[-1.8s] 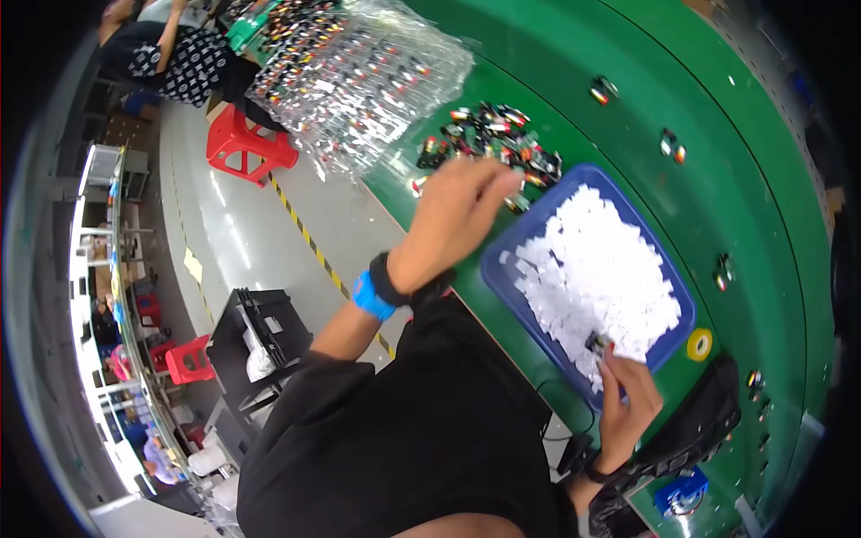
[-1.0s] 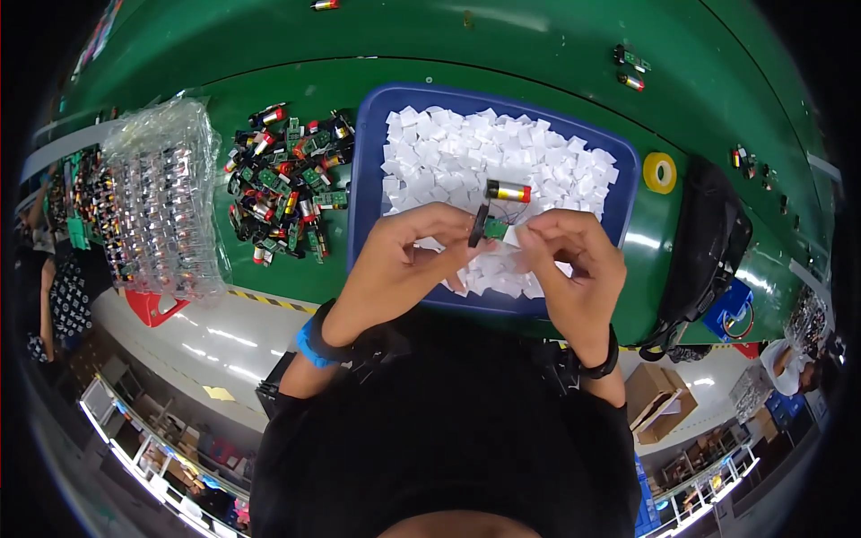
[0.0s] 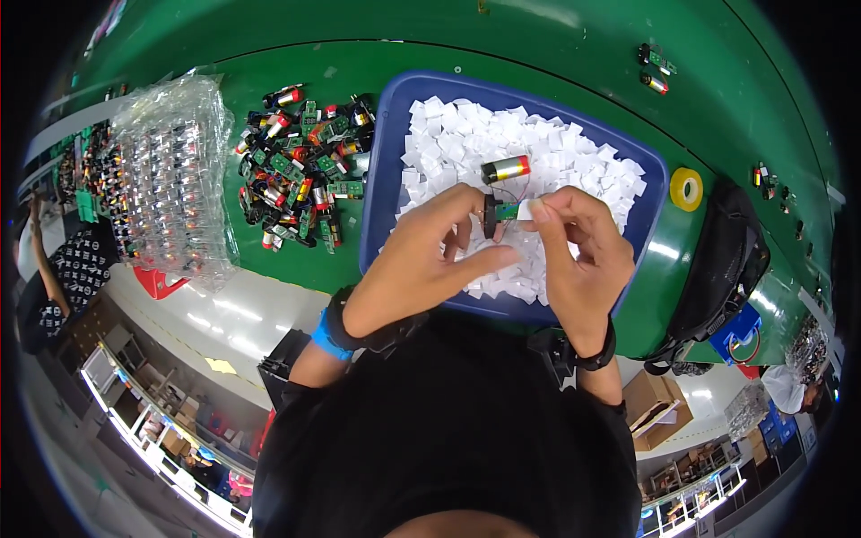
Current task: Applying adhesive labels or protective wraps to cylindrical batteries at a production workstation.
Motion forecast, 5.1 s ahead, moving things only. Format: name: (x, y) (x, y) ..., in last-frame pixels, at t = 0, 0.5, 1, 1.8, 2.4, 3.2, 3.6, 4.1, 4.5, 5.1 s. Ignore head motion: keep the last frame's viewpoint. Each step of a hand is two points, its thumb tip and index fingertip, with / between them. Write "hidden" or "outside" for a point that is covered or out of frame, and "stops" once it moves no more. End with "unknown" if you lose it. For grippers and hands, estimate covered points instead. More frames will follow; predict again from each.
battery with wired circuit board: (504, 190) (513, 192) (517, 234) (511, 257) (496, 243) (517, 249) (522, 150) outside stops
battery with wired circuit board: outside outside outside outside outside outside outside (235, 5) (326, 4) (547, 227)
left hand: (487, 252)/(493, 218) (494, 215)/(493, 189) (497, 233)/(493, 216) (509, 237)/(526, 224) (504, 276)/(517, 236) (495, 269)/(502, 220) (520, 161)/(525, 123) outside outside (481, 240)/(496, 204)
right hand: (534, 212)/(547, 197) (545, 244)/(547, 221) (523, 253)/(533, 223) (533, 282)/(534, 249) (543, 258)/(537, 233) (510, 271)/(529, 249) (539, 212)/(547, 182) (580, 373)/(605, 395) (549, 257)/(568, 230) (554, 259)/(554, 248)

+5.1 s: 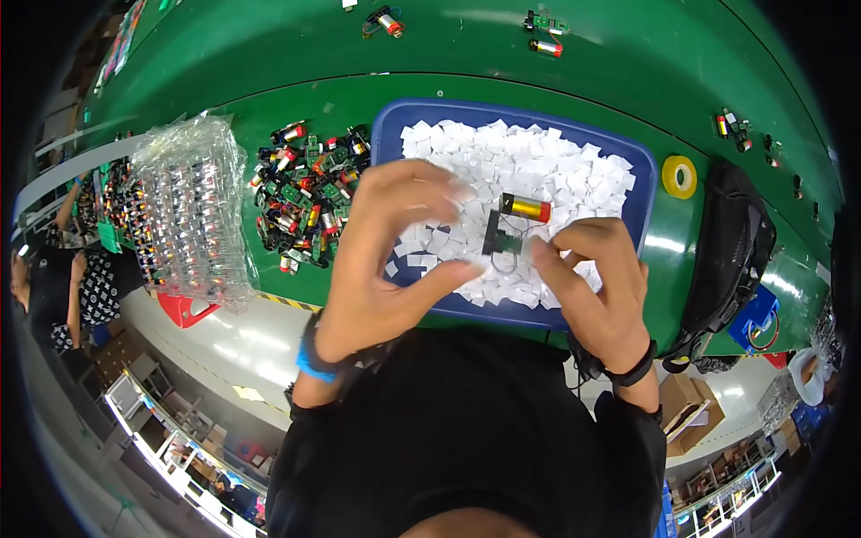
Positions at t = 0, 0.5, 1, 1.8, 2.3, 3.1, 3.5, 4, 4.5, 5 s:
battery with wired circuit board: (514, 225) (486, 215) (502, 232) (480, 239) (465, 236) (470, 230) (376, 28) stops
battery with wired circuit board: outside outside outside outside outside outside outside (263, 2) (531, 215) (530, 233)
left hand: (462, 244)/(471, 210) (481, 247)/(489, 227) (485, 248)/(483, 229) (500, 266)/(512, 230) (481, 260)/(484, 208) (498, 247)/(493, 206) outside (296, 6)/outside (491, 238)/(489, 185) (511, 264)/(520, 230)
right hand: (542, 258)/(533, 246) (526, 247)/(524, 229) (519, 256)/(522, 225) (533, 268)/(532, 253) (534, 269)/(561, 243) (506, 242)/(513, 221) (518, 245)/(521, 215) (529, 243)/(525, 213) (533, 238)/(525, 228) (536, 259)/(552, 246)

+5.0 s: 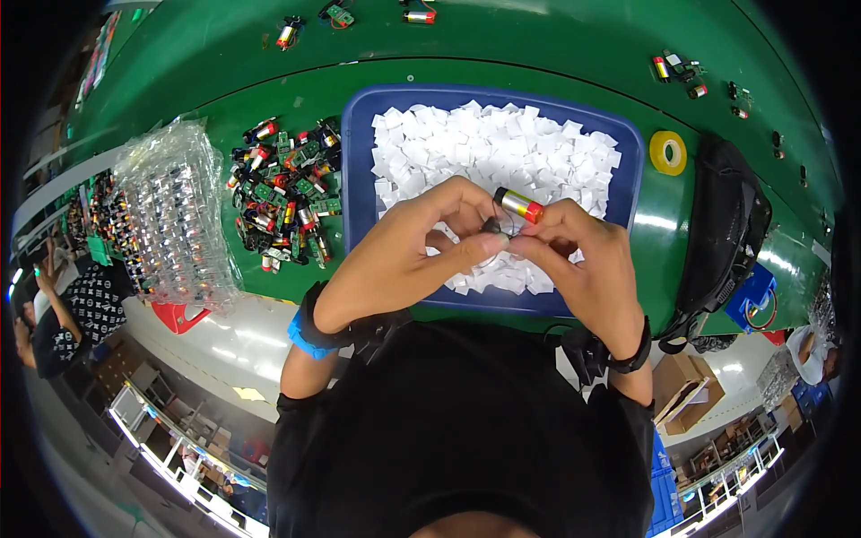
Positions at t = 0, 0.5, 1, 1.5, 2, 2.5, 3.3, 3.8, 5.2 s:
battery with wired circuit board: (511, 215) (506, 208) (517, 238) (516, 257) (497, 226) (497, 245) (296, 0) (242, 26) (242, 26)
battery with wired circuit board: (420, 11) (420, 11) (420, 11) (420, 11) (420, 11) (420, 11) (420, 11) (377, 21) (500, 232)
left hand: (490, 249)/(498, 213) (487, 219)/(493, 198) (487, 240)/(503, 232) (497, 250)/(521, 232) (490, 256)/(506, 215) (488, 264)/(497, 215) outside/(300, 0) (383, 29)/(382, 9) (492, 232)/(491, 212)
right hand: (517, 242)/(534, 228) (556, 227)/(566, 199) (525, 256)/(540, 232) (532, 280)/(538, 261) (534, 252)/(553, 235) (506, 265)/(521, 236) (553, 236)/(511, 207) (524, 239)/(506, 214) (523, 250)/(522, 206)

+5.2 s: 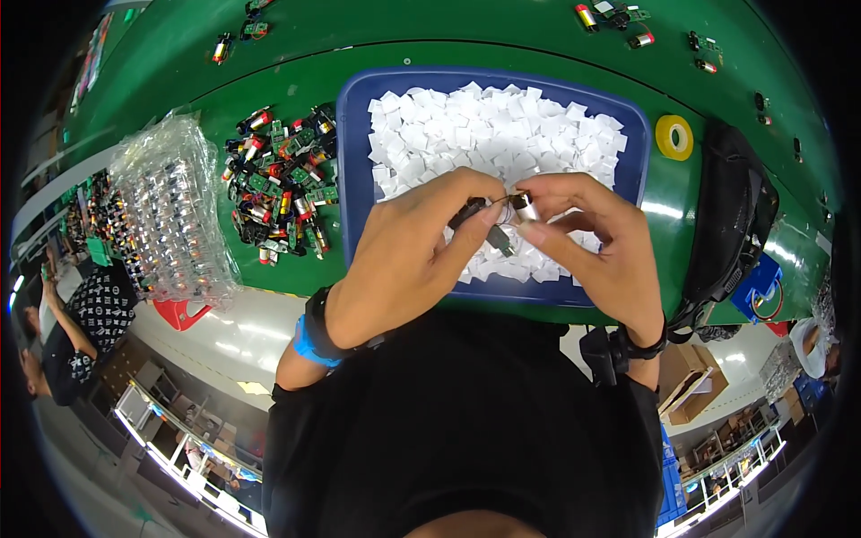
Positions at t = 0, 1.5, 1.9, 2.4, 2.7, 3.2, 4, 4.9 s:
battery with wired circuit board: (503, 218) (477, 219) (499, 233) (495, 202) (458, 132) hidden hidden hidden
battery with wired circuit board: (592, 15) (592, 15) (592, 15) (592, 15) (592, 15) outside (501, 202) (509, 208)
left hand: (495, 218)/(493, 198) (471, 237)/(482, 182) (485, 251)/(493, 197) (487, 217)/(499, 175) (468, 141)/(473, 105) outside (483, 243)/(502, 207) (480, 246)/(499, 210)
right hand: (527, 237)/(525, 192) (528, 249)/(548, 226) (501, 253)/(522, 221) (511, 213)/(504, 205) (526, 157)/(522, 145) (558, 8)/outside (520, 250)/(526, 213) (547, 233)/(552, 215)

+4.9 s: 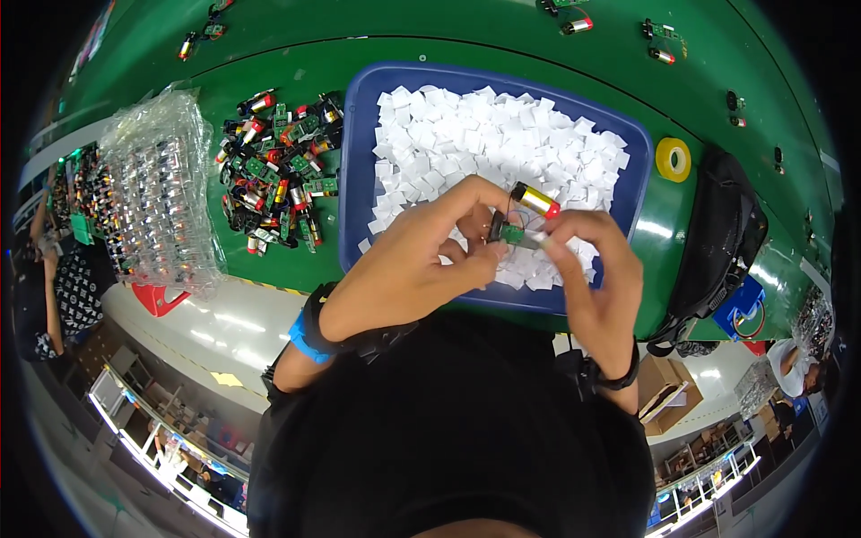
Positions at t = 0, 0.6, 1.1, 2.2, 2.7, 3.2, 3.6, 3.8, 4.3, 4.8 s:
battery with wired circuit board: (521, 217) (526, 226) (523, 245) (500, 246) (485, 251) (525, 267) (520, 273) (503, 240) (507, 252) (514, 255)
left hand: (485, 252)/(507, 216) (501, 236)/(499, 237) (496, 244)/(503, 234) (501, 249)/(523, 222) (512, 258)/(523, 232) (511, 274)/(515, 240) (498, 286)/(507, 255) (497, 261)/(497, 223) (485, 271)/(488, 219) (493, 269)/(500, 221)
right hand: (552, 243)/(558, 226) (529, 242)/(534, 207) (534, 262)/(543, 229) (539, 267)/(537, 248) (541, 264)/(533, 243) (538, 290)/(539, 249) (529, 253)/(540, 229) (550, 261)/(572, 233) (510, 266)/(528, 241) (520, 261)/(520, 243)

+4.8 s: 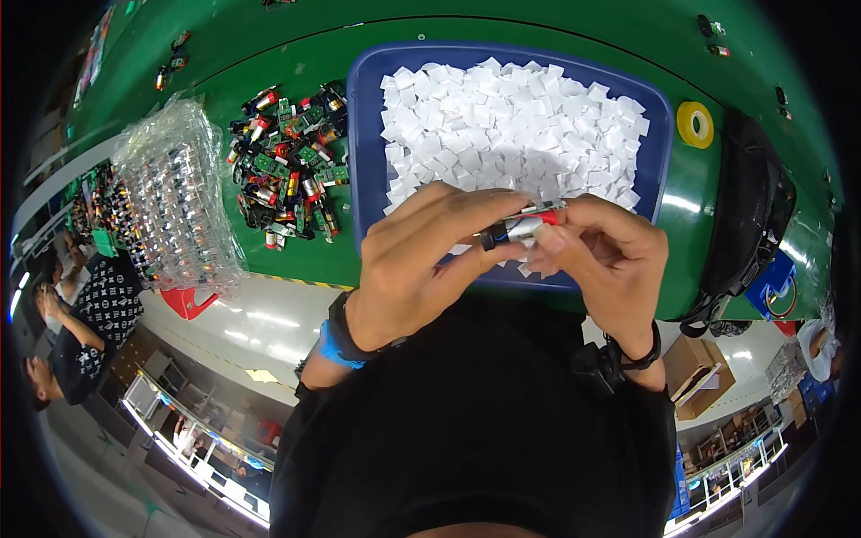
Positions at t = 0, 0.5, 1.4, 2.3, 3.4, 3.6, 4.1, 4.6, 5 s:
battery with wired circuit board: (522, 229) (491, 75) (79, 105) (79, 105) (79, 105) (79, 105) (79, 105) hidden hidden
battery with wired circuit board: hidden outside outside (518, 207) (569, 202) (571, 204) (550, 251) (526, 213) (507, 200)
left hand: (512, 249)/(513, 196) (501, 97)/(487, 64) (524, 18)/outside (542, 199)/(534, 191) (549, 211)/(535, 191) (546, 202)/(529, 179) (542, 230)/(551, 226) (535, 227)/(545, 198) (521, 233)/(529, 190)
right hand: (539, 238)/(538, 218) (561, 201)/(540, 176) (593, 158)/(598, 119) (554, 221)/(563, 216) (576, 202)/(577, 165) (570, 196)/(577, 162) (584, 234)/(593, 226) (565, 241)/(558, 216) (558, 226)/(544, 195)

